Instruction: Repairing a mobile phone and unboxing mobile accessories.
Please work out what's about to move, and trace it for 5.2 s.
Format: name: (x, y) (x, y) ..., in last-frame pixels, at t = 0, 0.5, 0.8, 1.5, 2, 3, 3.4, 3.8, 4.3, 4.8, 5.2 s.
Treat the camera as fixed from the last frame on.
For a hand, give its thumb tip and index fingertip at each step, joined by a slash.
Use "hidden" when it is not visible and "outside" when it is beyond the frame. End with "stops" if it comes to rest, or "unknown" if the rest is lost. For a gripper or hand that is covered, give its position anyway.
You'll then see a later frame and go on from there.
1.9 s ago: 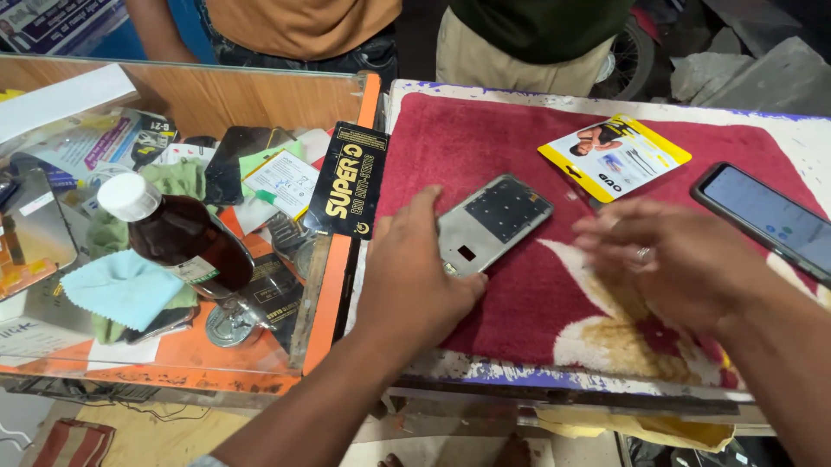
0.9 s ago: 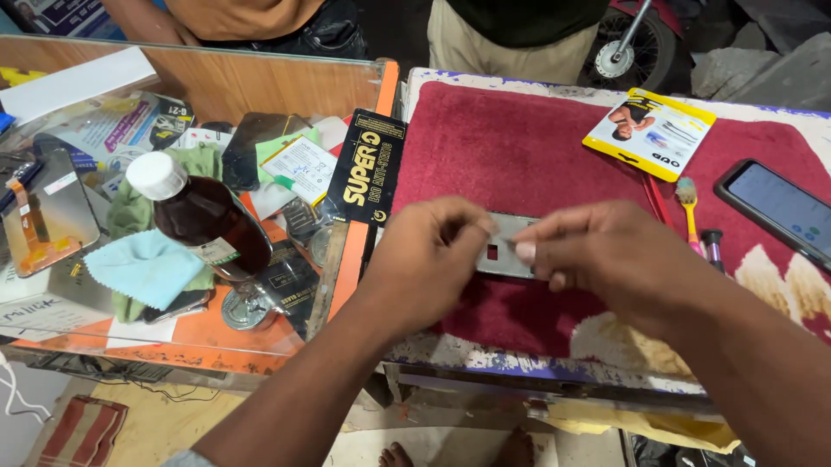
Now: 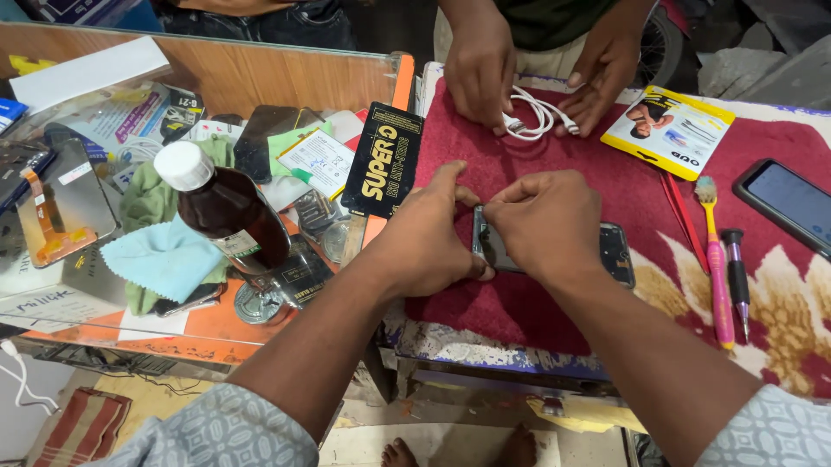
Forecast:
grey phone frame with black panel: (552, 246) (551, 247) (552, 247) (552, 252) (534, 250) (555, 252) stops
right hand: (492, 206)/(500, 207) (494, 203)/(501, 209) (493, 207)/(496, 211) (498, 210)/(502, 214) (524, 219)/(529, 218) (491, 215)/(498, 214) (483, 216)/(490, 216) (487, 220)/(492, 209) (492, 234)/(489, 219) (495, 252)/(491, 239) (494, 273)/(490, 261)

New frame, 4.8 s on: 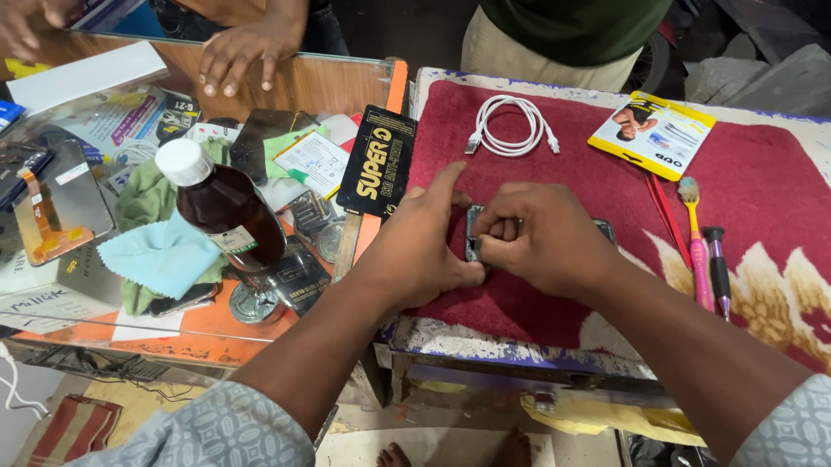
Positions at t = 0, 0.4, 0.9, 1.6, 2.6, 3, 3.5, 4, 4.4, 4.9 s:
blue and white screen box: (9, 117) (9, 117) (9, 117) (9, 117) (9, 117) (9, 117) (9, 117) outside outside outside
small metal blade: hidden hidden hidden (510, 270) hidden hidden (550, 192) stops
left hand: (479, 276)/(458, 164) (480, 280)/(458, 165) (482, 287)/(465, 172) (480, 286)/(476, 180) (487, 282)/(494, 175) (506, 222)/(508, 163) (2, 65)/outside (26, 160)/outside (32, 163)/outside (38, 177)/outside
right hand: (485, 248)/(481, 235) (484, 268)/(480, 256) (496, 263)/(483, 262) (529, 265)/(514, 266) (607, 273)/(578, 278) (554, 211)/(549, 213) (576, 151)/(574, 150) (529, 108)/(530, 95) (461, 72)/(464, 59) (445, 73)/(451, 61)

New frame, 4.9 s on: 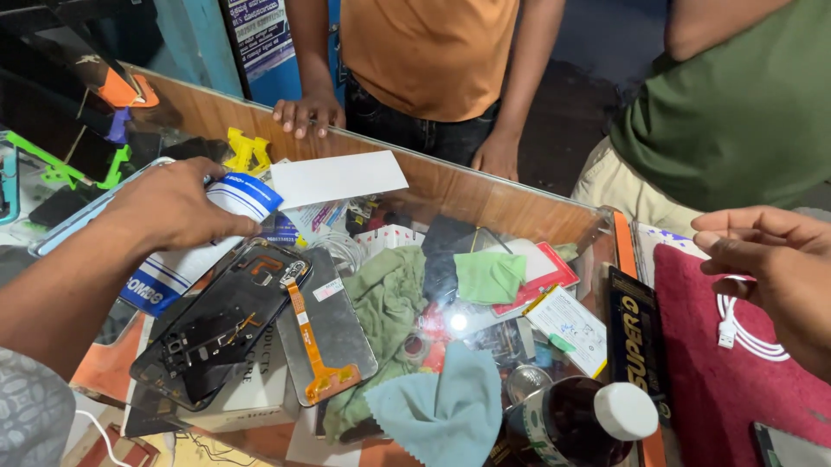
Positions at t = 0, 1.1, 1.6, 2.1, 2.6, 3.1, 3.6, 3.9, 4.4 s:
grey phone frame with black panel: (799, 450) (799, 450) (799, 450) (799, 450) (799, 450) (799, 450) (799, 450) (817, 466) outside
blue and white screen box: (199, 244) (198, 224) (198, 224) (198, 224) (198, 224) (198, 224) hidden hidden hidden
right hand: (703, 243)/(703, 229) (739, 247)/(736, 240) (768, 258)/(770, 246) (790, 207)/(819, 234) outside outside outside outside outside

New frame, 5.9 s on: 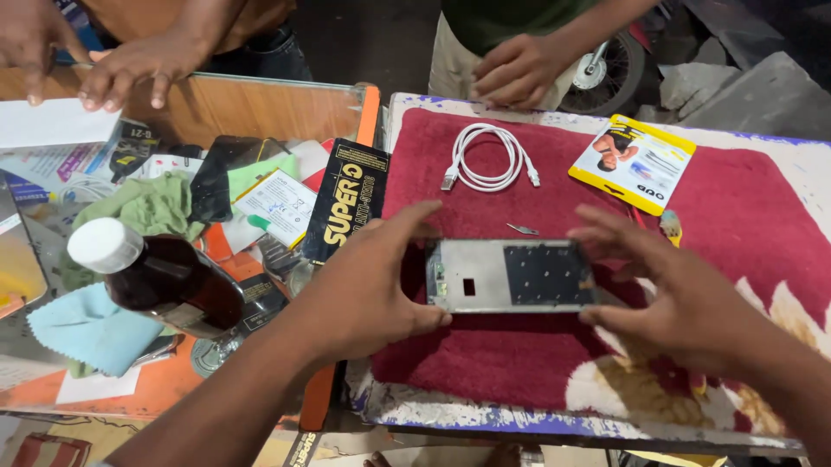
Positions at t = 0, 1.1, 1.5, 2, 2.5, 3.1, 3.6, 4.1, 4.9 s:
grey phone frame with black panel: (510, 276) (531, 241) (525, 237) (548, 195) (552, 186) (560, 168) (522, 235) (473, 270) (473, 270)
left hand: (447, 324)/(438, 195) (444, 213)/(438, 257) (423, 204)/(439, 267) (436, 218)/(431, 196) (460, 266)/(401, 114) (455, 256)/(397, 108) (452, 283)/(421, 141) (389, 232)/(391, 262) (356, 338)/(368, 317)
right hand: (586, 325)/(578, 214) (631, 175)/(628, 224) (619, 199)/(615, 234) (664, 161)/(627, 195) (713, 159)/(658, 107) (710, 179)/(696, 85) (625, 245)/(600, 202) unknown

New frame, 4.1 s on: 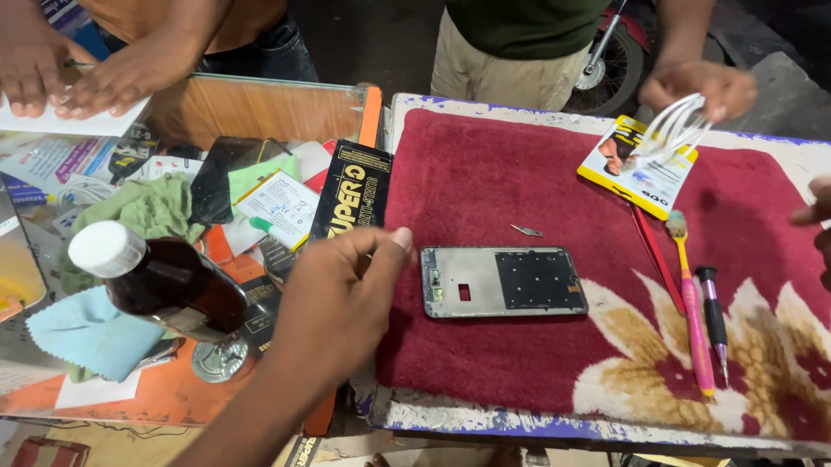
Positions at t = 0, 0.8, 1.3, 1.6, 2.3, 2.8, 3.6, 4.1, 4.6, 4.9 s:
light blue cleaning cloth: (93, 335) (93, 335) (140, 317) (16, 106) (379, 155) (419, 213) (401, 216) (255, 256) (249, 268) (246, 268)
brown bottle: (175, 289) (175, 289) (175, 289) (175, 289) (175, 289) (175, 289) (175, 289) (171, 239) (163, 241) (160, 241)
white bottle cap: (106, 249) (106, 249) (106, 249) (106, 249) (106, 249) (106, 249) (106, 249) (136, 194) (115, 201) (114, 196)
left hand: (402, 241)/(403, 272) (368, 350)/(380, 328) (108, 269)/(80, 249) outside (328, 166)/(350, 110) (363, 209)/(382, 146) (175, 261)/(125, 251) (143, 201)/(145, 188) (154, 205)/(52, 157) (131, 216)/(68, 168)

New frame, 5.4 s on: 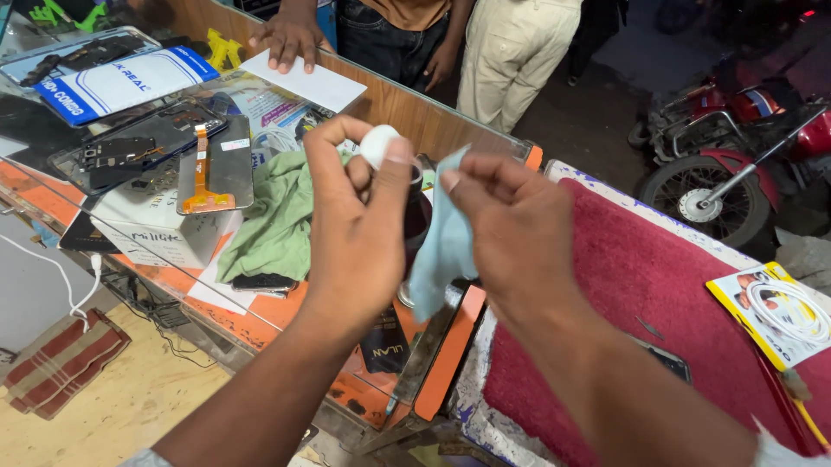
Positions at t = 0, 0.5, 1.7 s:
light blue cleaning cloth: (443, 246) (421, 235) (596, 270)
white bottle cap: (380, 147) (321, 207) (342, 204)
left hand: (411, 152)/(379, 139) (322, 222)/(313, 182) (435, 276)/(409, 205)
right hand: (447, 181)/(445, 172) (383, 195)/(400, 164) (571, 189)/(546, 193)

